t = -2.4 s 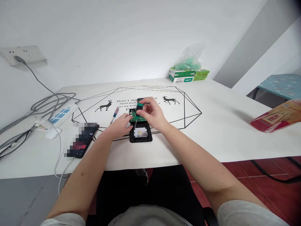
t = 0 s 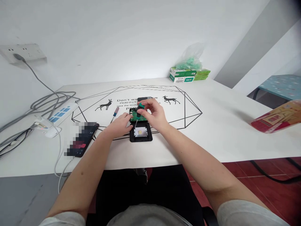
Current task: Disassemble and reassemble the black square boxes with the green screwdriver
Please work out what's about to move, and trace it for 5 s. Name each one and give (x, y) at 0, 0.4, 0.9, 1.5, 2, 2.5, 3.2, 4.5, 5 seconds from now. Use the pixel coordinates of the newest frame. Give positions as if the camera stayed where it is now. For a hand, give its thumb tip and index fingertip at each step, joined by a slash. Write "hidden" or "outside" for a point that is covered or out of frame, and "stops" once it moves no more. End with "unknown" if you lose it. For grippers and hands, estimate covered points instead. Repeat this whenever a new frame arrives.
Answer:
green screwdriver: (139, 110) (138, 112) (140, 111) (138, 112) (137, 112) (140, 110) (141, 109) (151, 102) (148, 104)
left hand: (132, 125)/(134, 119) (132, 125)/(134, 120) (131, 125)/(133, 120) (131, 125)/(133, 119) (120, 118)/(124, 113) (121, 117)/(125, 114) (125, 114)/(126, 116) (137, 120)/(139, 122) (135, 122)/(137, 125)
right hand: (138, 110)/(141, 105) (143, 108)/(139, 105) (137, 111)/(141, 105) (137, 112)/(136, 105) (141, 109)/(139, 106) (137, 111)/(139, 106) (137, 110)/(141, 102) (152, 96)/(158, 90) (149, 100)/(152, 91)

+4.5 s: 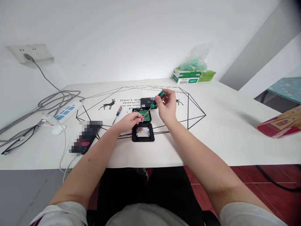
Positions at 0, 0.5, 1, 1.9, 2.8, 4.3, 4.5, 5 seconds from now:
green screwdriver: (155, 103) (152, 104) (143, 109) (140, 114) (138, 116) (145, 109) (139, 116) (145, 110)
left hand: (140, 120)/(142, 122) (138, 122)/(140, 125) (137, 130)/(139, 134) (134, 134)/(137, 136) (135, 126)/(133, 129) (134, 124)/(137, 126) (133, 123)/(134, 127) (132, 131)/(137, 131)
right hand: (156, 96)/(161, 91) (153, 100)/(155, 91) (144, 111)/(141, 99) (142, 115)/(138, 104) (139, 118)/(134, 109) (145, 110)/(144, 98) (140, 116)/(137, 106) (144, 111)/(143, 100)

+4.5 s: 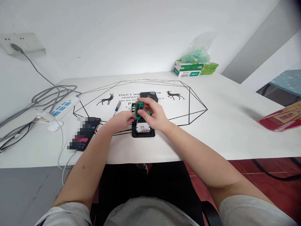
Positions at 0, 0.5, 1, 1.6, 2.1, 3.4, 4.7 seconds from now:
green screwdriver: (139, 111) (144, 104) (147, 102) (148, 101) (145, 103) (136, 113) (140, 113)
left hand: (132, 119)/(133, 123) (131, 126)/(136, 126) (135, 125)/(137, 127) (136, 125)/(135, 125) (136, 126)/(135, 127) (135, 131)/(138, 132) (120, 109)/(123, 104)
right hand: (139, 111)/(136, 101) (144, 105)/(143, 94) (148, 103)/(148, 90) (149, 104)/(150, 90) (146, 105)/(145, 92) (136, 118)/(130, 106) (140, 112)/(137, 106)

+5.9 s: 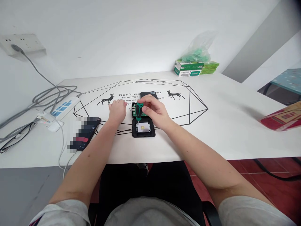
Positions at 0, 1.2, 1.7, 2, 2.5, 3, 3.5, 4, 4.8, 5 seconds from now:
green screwdriver: (139, 111) (138, 111) (139, 112) (138, 112) (140, 112) (138, 113) (140, 110) (154, 97) stops
left hand: (124, 103)/(125, 106) (133, 110)/(136, 109) (135, 111)/(135, 113) (137, 113)/(139, 113) (136, 114)/(136, 115) (136, 115)/(137, 115) (137, 114)/(137, 115) (140, 118)/(143, 115) (141, 119)/(143, 117) (142, 120)/(144, 119)
right hand: (142, 108)/(138, 104) (135, 112)/(136, 103) (139, 111)/(141, 106) (137, 114)/(138, 107) (137, 113)/(142, 105) (139, 111)/(136, 106) (136, 110)/(139, 100) (152, 94)/(158, 84) (153, 95)/(158, 84) (150, 97)/(154, 87)

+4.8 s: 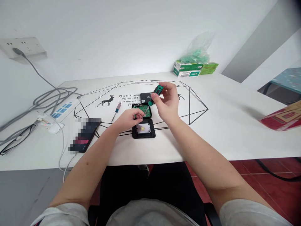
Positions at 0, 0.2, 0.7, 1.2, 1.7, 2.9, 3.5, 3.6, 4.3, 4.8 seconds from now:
green screwdriver: (154, 98) hidden (153, 105) (151, 107) (150, 108) (155, 106) (151, 108) stops
left hand: (141, 120)/(143, 118) (142, 121)/(144, 120) (148, 128)/(149, 127) (147, 128)/(149, 127) (146, 126)/(149, 127) (134, 114)/(136, 108) (135, 114)/(136, 104) (135, 114)/(137, 105) stops
right hand: (153, 96)/(158, 85) (150, 98)/(154, 88) (146, 107)/(148, 99) (146, 109)/(145, 102) (151, 105)/(147, 104) (144, 107)/(151, 103) (151, 104)/(144, 100) (147, 105)/(146, 100) (148, 105)/(148, 103) (149, 103)/(146, 102)

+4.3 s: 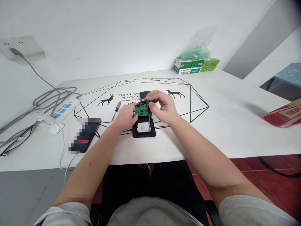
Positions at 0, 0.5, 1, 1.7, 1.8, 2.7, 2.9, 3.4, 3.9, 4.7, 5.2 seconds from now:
green screwdriver: (150, 109) (148, 109) (148, 109) (150, 107) (151, 106) (163, 112) (167, 121) stops
black square box cover: (144, 127) (144, 127) (144, 127) (145, 127) (145, 127) (143, 116) (137, 106) (142, 102) (142, 108) (141, 109) (143, 111)
black box base with green circuit board: (142, 110) (142, 110) (142, 110) (142, 110) (142, 110) (142, 110) (142, 110) (142, 110) (142, 110) (142, 115) (143, 117)
left hand: (136, 115)/(138, 105) (136, 114)/(138, 105) (136, 115)/(139, 107) (146, 132)/(141, 130) (145, 133)/(142, 130) (144, 116)/(142, 112) (138, 104)/(135, 104) (137, 110)/(137, 99) (137, 115)/(135, 105) (137, 116)/(136, 109) (137, 114)/(137, 111)
right hand: (148, 104)/(147, 102) (149, 101)/(146, 101) (149, 103)/(151, 103) (148, 106)/(150, 101) (147, 108)/(153, 100) (155, 103)/(160, 105) (149, 99)/(152, 97) (144, 115)/(141, 99) (145, 117)/(140, 104) (143, 119)/(140, 107) (148, 120)/(142, 106)

